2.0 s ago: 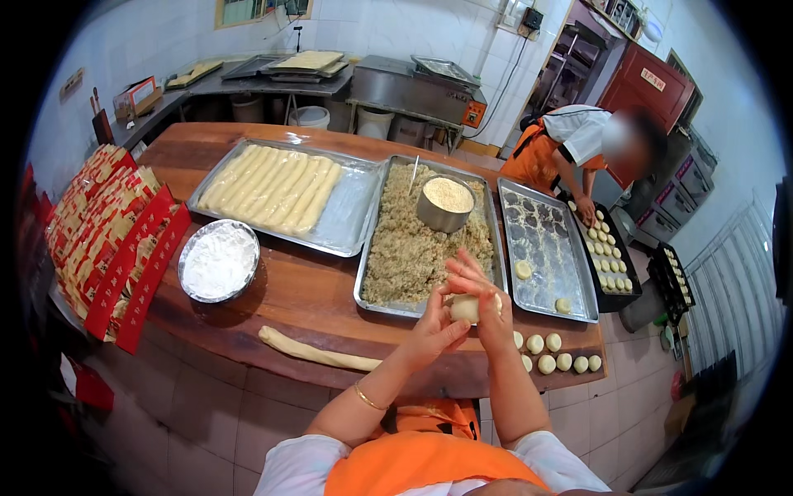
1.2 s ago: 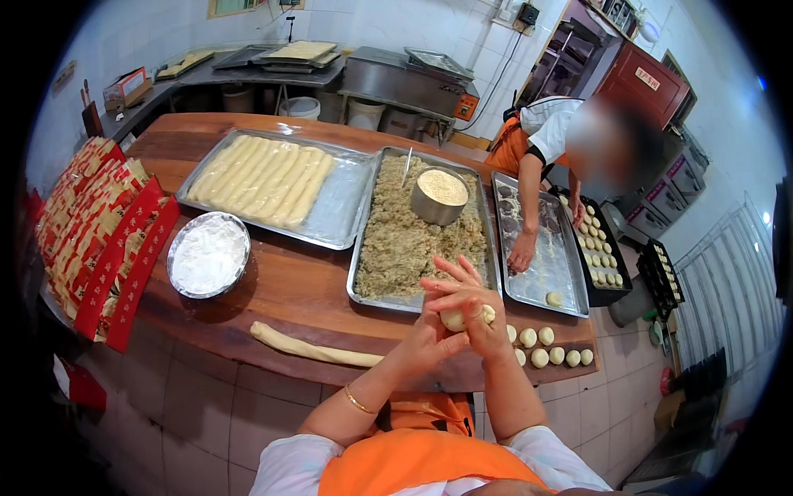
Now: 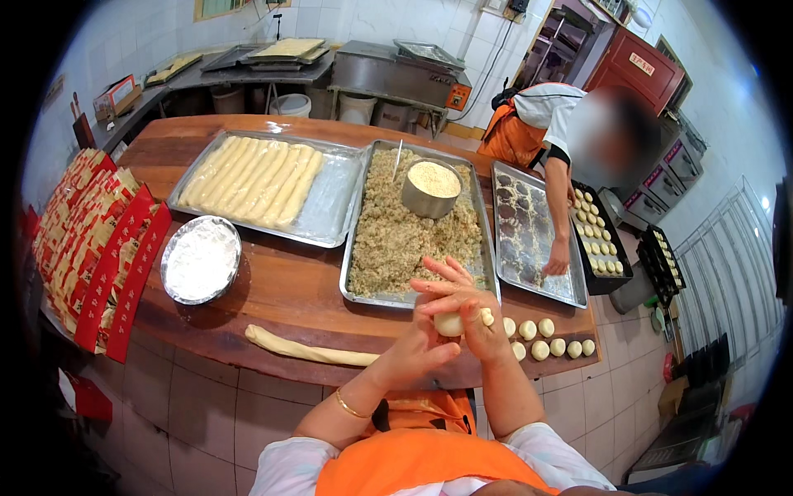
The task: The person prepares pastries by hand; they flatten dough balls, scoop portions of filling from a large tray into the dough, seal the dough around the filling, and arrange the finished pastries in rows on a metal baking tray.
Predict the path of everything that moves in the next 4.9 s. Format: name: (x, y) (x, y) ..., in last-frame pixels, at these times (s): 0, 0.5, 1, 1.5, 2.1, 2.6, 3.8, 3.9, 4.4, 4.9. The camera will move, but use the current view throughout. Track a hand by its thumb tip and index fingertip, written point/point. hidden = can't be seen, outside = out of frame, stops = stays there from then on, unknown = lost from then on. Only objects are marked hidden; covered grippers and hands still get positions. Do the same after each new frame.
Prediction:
round filled dough ball: (452, 322) (453, 320) (449, 323) (439, 307) (434, 309) (438, 313) (438, 329) (435, 330) (444, 341) (434, 350)
left hand: (444, 327)/(462, 298) (447, 329)/(460, 297) (444, 332)/(449, 296) (440, 304)/(444, 291) (418, 296)/(442, 292) (416, 294)/(449, 291) (418, 314)/(441, 306) (414, 317)/(438, 312) (441, 340)/(451, 328) (442, 364)/(443, 341)
right hand: (467, 310)/(417, 311) (482, 300)/(424, 301) (479, 302)/(420, 301) (447, 304)/(458, 294) (458, 317)/(460, 307) (463, 319)/(462, 316) (465, 340)/(465, 329) (462, 346)/(460, 332) (463, 354)/(459, 343) (464, 352)/(459, 346)

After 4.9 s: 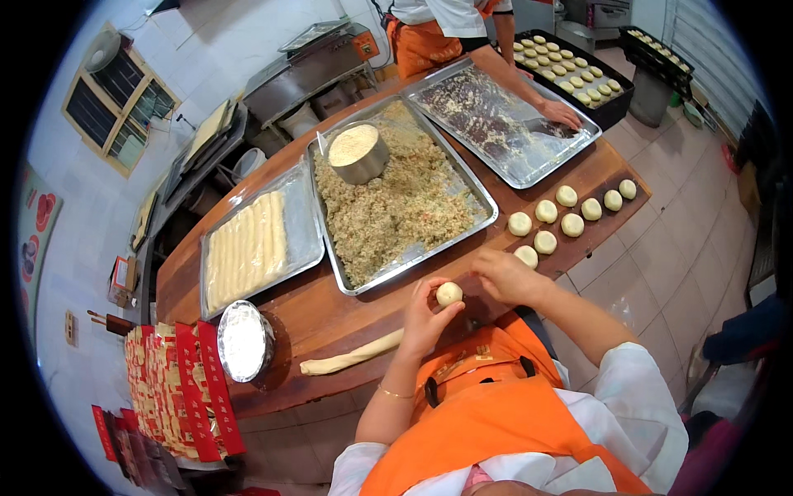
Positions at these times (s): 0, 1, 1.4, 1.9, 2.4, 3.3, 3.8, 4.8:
round filled dough ball: (449, 295) hidden hidden (451, 294) (458, 287) (585, 185) stops
long dough rope: (356, 356) (356, 356) (356, 356) (356, 356) (356, 356) (369, 347) (367, 352) (367, 354)
left hand: (463, 305)/(451, 282) (466, 267)/(461, 246) (466, 274)/(462, 247) (445, 266)/(449, 259) (429, 271)/(463, 271) (422, 296)/(423, 288) (402, 348)/(395, 334) (417, 331)/(412, 325)
right hand: (484, 279)/(475, 275) (517, 271)/(509, 255) (524, 271)/(515, 256) (531, 281)/(520, 269) (485, 298)/(480, 270) (585, 188)/(588, 171) (444, 297)/(443, 289) (420, 337)/(420, 337)

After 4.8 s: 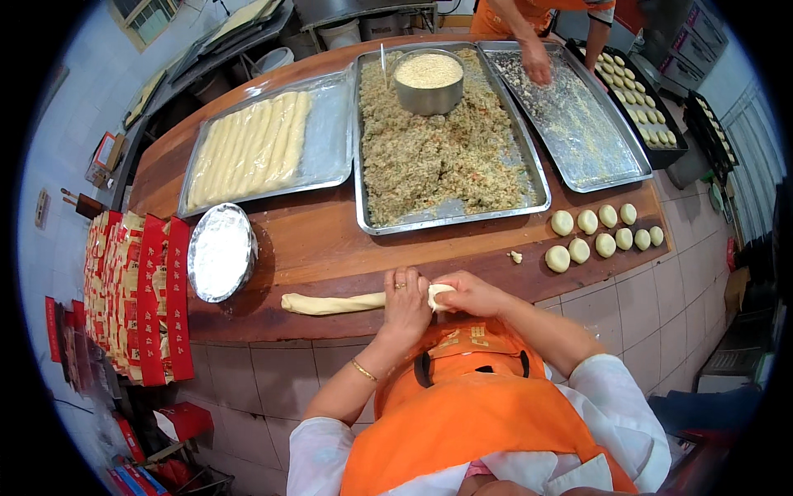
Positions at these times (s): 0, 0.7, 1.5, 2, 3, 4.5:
long dough rope: (365, 301) (370, 299) (342, 306) stops
dough piece for a pastry: hidden (468, 287) (469, 289) (470, 291) (468, 262) (456, 218)
left hand: (424, 291)/(421, 283) (455, 280)/(449, 276) (502, 281)/(514, 242) (508, 261)/(520, 225) (456, 250)/(464, 243) (455, 208)/(459, 200)
right hand: (435, 301)/(432, 301) (512, 270)/(508, 259) (546, 236)/(548, 223) (561, 247)/(563, 233) (477, 187)/(481, 170) (499, 127)/(491, 149)

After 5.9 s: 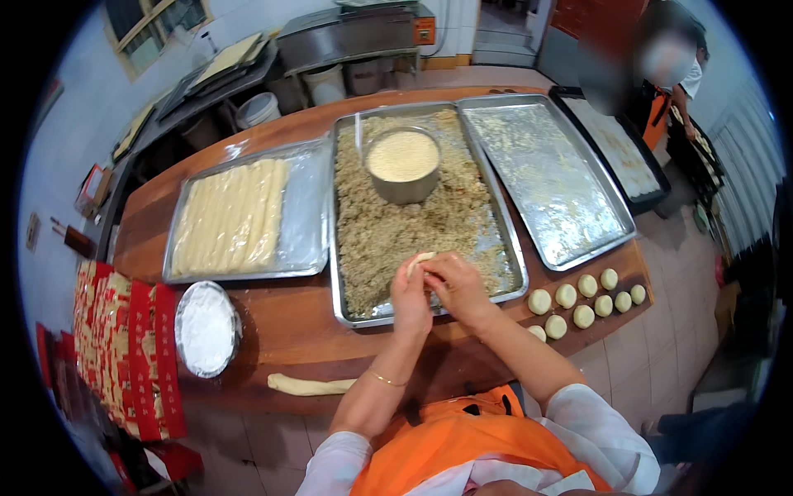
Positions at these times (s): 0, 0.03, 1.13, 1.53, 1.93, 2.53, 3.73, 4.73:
dough piece for a pastry: (420, 263) (419, 262) (420, 277) (428, 279) (431, 284) (430, 296) (430, 305) (429, 307)
left hand: (422, 261)/(424, 249) (418, 260)/(421, 249) (397, 250)/(417, 263) (412, 255)/(426, 260) (407, 269)/(426, 258) (416, 274)/(434, 276) (418, 284)/(435, 289) (407, 290)/(432, 287)
right hand: (432, 276)/(428, 261) (430, 276)/(426, 262) (428, 287)/(423, 277) (426, 292)/(415, 258) (424, 291)/(416, 251) (429, 304)/(417, 260) (427, 309)/(411, 273) (430, 309)/(412, 271)

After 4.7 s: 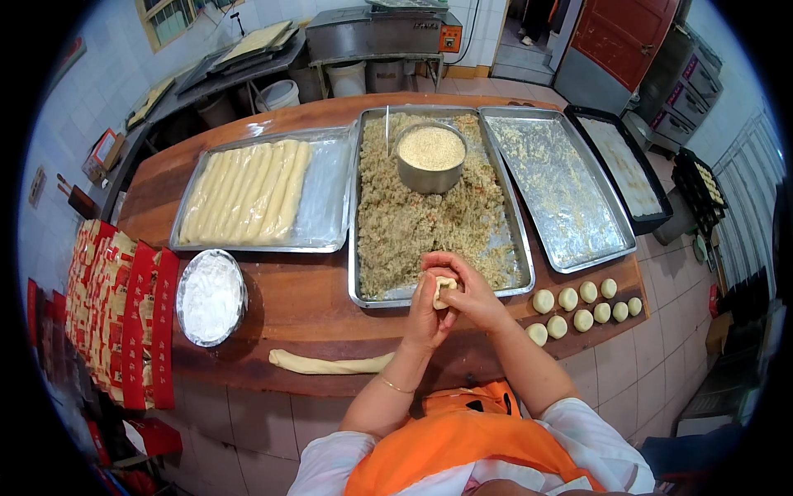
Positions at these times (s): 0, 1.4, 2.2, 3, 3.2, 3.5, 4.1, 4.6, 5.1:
dough piece for a pastry: (444, 291) (460, 282) (466, 306) (468, 318) (468, 326) (470, 332) (470, 334) (472, 337) (468, 342)
left hand: (424, 273)/(447, 273) (448, 257)/(464, 254) (436, 284)/(472, 279) (440, 308)/(474, 293) (444, 314)/(474, 296) (437, 324)/(472, 298) (449, 334)/(470, 303) (450, 346)/(475, 308) (456, 342)/(473, 311)
right hand: (445, 293)/(430, 256) (439, 288)/(434, 257) (444, 308)/(426, 293) (469, 312)/(434, 298) (462, 320)/(425, 309) (472, 324)/(423, 312) (473, 334)/(428, 323) (482, 332)/(432, 327) (480, 338)/(426, 330)

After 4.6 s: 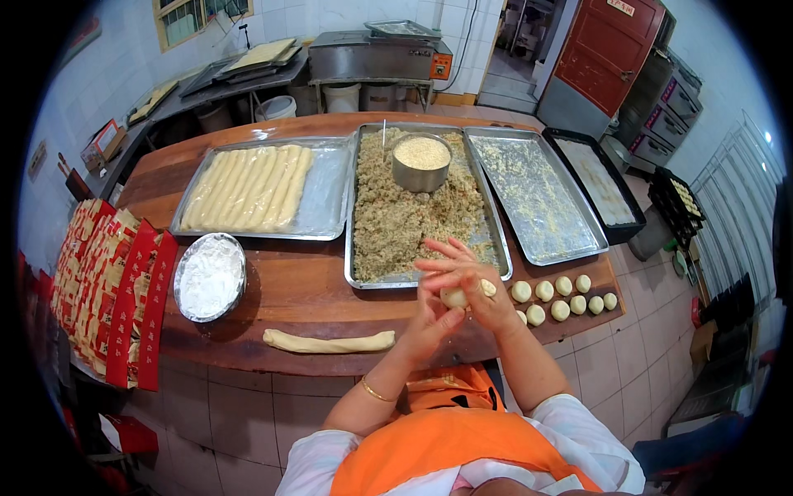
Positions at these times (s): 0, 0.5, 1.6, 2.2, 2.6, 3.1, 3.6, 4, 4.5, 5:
dough piece for a pastry: (458, 295) (455, 300) (441, 290) (448, 293) (455, 301) (455, 316) (436, 337) (445, 342) (438, 338) (431, 334)
left hand: (440, 301)/(460, 279) (445, 302)/(458, 284) (425, 277)/(446, 274) (424, 276)/(455, 272) (436, 280)/(466, 285) (469, 333)/(468, 305) (441, 348)/(440, 325) (463, 313)/(469, 290) (457, 321)/(477, 297) (452, 327)/(461, 294)
right hand: (468, 280)/(423, 286) (466, 281)/(419, 287) (462, 293)/(465, 285) (467, 296)/(472, 292) (471, 304)/(474, 299) (475, 325)/(477, 319) (467, 330)/(463, 314) (506, 329)/(511, 312) (515, 332)/(520, 316) (523, 338)/(525, 326)

